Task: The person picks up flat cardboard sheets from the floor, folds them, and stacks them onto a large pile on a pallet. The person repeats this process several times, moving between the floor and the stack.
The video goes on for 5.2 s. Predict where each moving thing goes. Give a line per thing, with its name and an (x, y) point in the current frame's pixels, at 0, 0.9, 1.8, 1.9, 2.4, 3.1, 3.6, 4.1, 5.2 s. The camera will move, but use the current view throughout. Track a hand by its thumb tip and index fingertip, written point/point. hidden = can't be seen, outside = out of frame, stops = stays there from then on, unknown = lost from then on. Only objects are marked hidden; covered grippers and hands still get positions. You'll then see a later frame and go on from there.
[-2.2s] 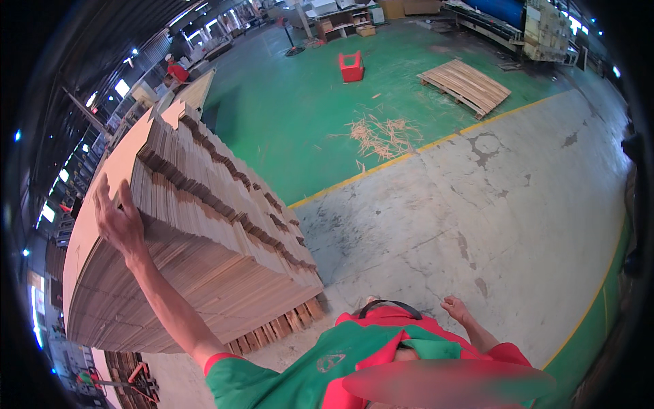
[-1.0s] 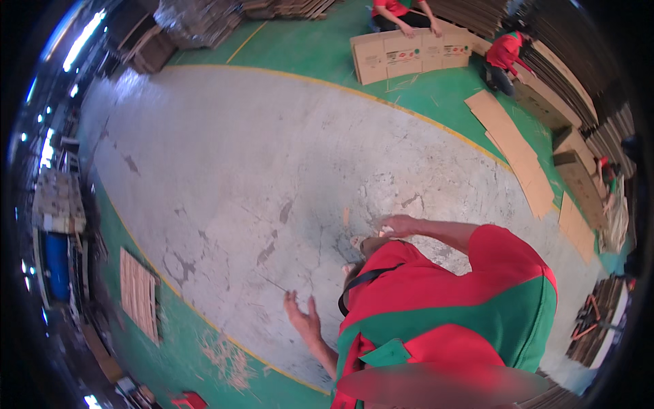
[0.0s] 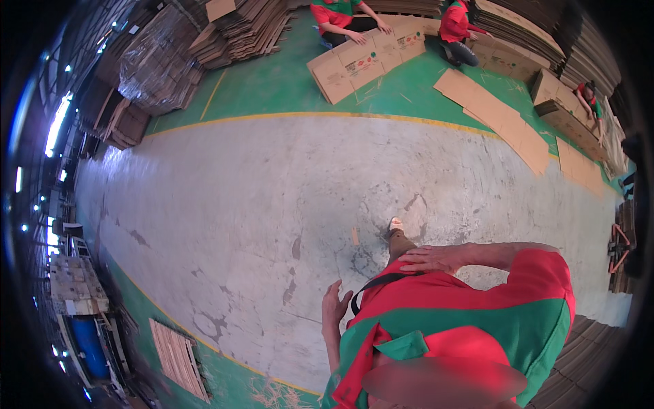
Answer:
bundle of flat brown cardboard box sheets: (368, 58) (368, 58) (368, 58) (368, 58) (368, 58) (368, 58) (347, 77) (357, 80) (380, 91)
left hand: (352, 292)/(341, 280) (377, 155)/(358, 134) (326, 143)/(319, 137) (326, 137)/(320, 130) (322, 107)/(316, 107) (299, 99)/(302, 109) (307, 108)/(317, 114) (318, 107)/(326, 110) (330, 120)/(336, 126)
right hand: (432, 288)/(403, 270) (439, 223)/(418, 209) (379, 154)/(361, 137) (375, 145)/(357, 128) (377, 78)/(373, 64) (354, 69)/(363, 65) (371, 58)/(387, 65) (381, 60)/(396, 59) (416, 59)/(434, 62)

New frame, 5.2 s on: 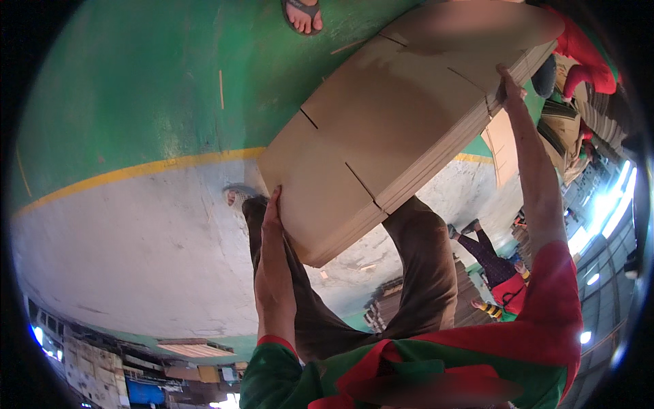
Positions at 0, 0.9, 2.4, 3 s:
bundle of flat brown cardboard box sheets: (399, 128) outside hidden outside
right hand: (498, 65)/(512, 81) (430, 237)/(402, 218) unknown

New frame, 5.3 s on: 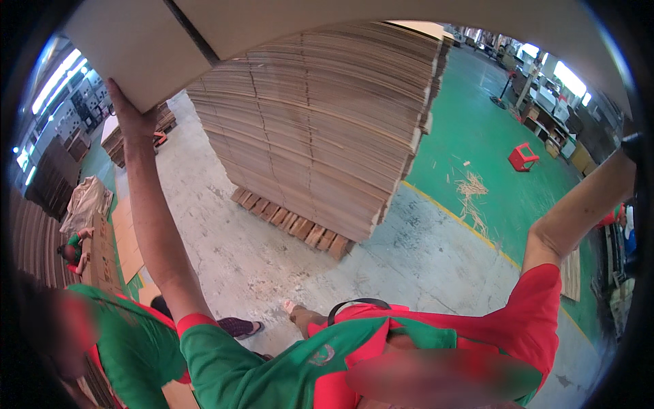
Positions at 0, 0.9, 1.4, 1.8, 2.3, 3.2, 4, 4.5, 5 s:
bundle of flat brown cardboard box sheets: (337, 10) (155, 29) (210, 4) outside (268, 5) (328, 4) (319, 5) (288, 4) (310, 9)
left hand: (108, 80)/(126, 63) (105, 52)/(114, 46) (129, 29)/(138, 27) (161, 14)/(167, 14) (176, 18)/(182, 22) (159, 25)/(161, 28) (155, 31)/(151, 31) (157, 26)/(163, 29) (161, 29)/(160, 28)

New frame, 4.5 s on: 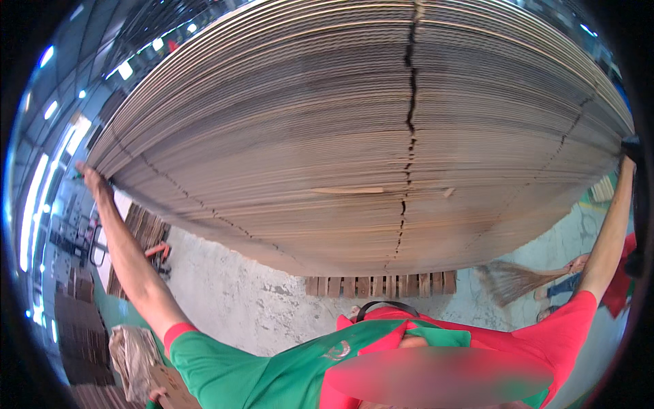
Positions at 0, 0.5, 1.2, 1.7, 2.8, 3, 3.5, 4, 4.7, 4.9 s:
bundle of flat brown cardboard box sheets: (347, 20) (357, 24) (573, 61) (573, 61) (573, 61) (573, 61) (573, 61) (573, 61) (573, 61) (566, 60)
left hand: (78, 162)/(91, 157) (89, 159)/(86, 157) (316, 287)/(315, 285) (403, 286)/(401, 283) (477, 301)/(470, 300) (501, 278)/(495, 280) (497, 265)/(489, 270) (475, 283)/(464, 291) unknown

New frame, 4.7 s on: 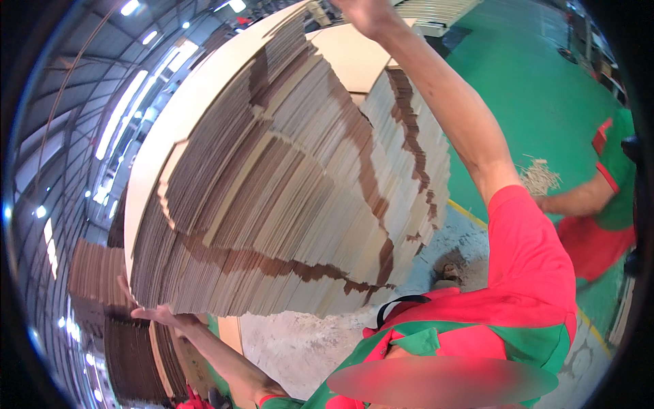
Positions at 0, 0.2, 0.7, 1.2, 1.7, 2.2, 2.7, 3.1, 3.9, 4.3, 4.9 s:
bundle of flat brown cardboard box sheets: (194, 153) (195, 137) (159, 183) (212, 111) (201, 122) (178, 144) (201, 127) stops
left hand: (140, 311)/(133, 280) (90, 306)/(83, 259) (95, 310)/(90, 252) unknown
right hand: outside outside outside/(234, 3) outside (255, 7)/(218, 30) (265, 27)/(229, 50) (377, 12)/(381, 12) (398, 26)/(398, 32) (363, 111)/(341, 97) (359, 120)/(345, 101) (382, 96)/(374, 69)

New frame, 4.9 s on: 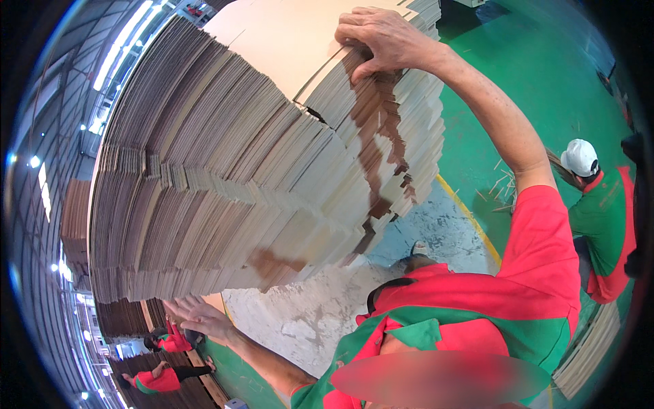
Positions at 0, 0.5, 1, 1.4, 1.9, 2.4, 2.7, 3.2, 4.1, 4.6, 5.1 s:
left hand: (180, 329)/(165, 300) (250, 323)/(244, 307) (349, 319)/(355, 319) (378, 314)/(383, 316) (379, 310)/(384, 311) (223, 358)/(219, 336) (156, 306)/(154, 278) (141, 314)/(137, 287) (217, 299)/(220, 270) (359, 331)/(360, 333) (370, 345)/(374, 345)
right hand: (355, 76)/(350, 39) (307, 38)/(315, 30) (236, 46)/(237, 41) (226, 52)/(228, 48) (229, 49)/(231, 46) outside outside outside (478, 97)/(460, 108) (399, 245)/(411, 242) (325, 305)/(331, 301)

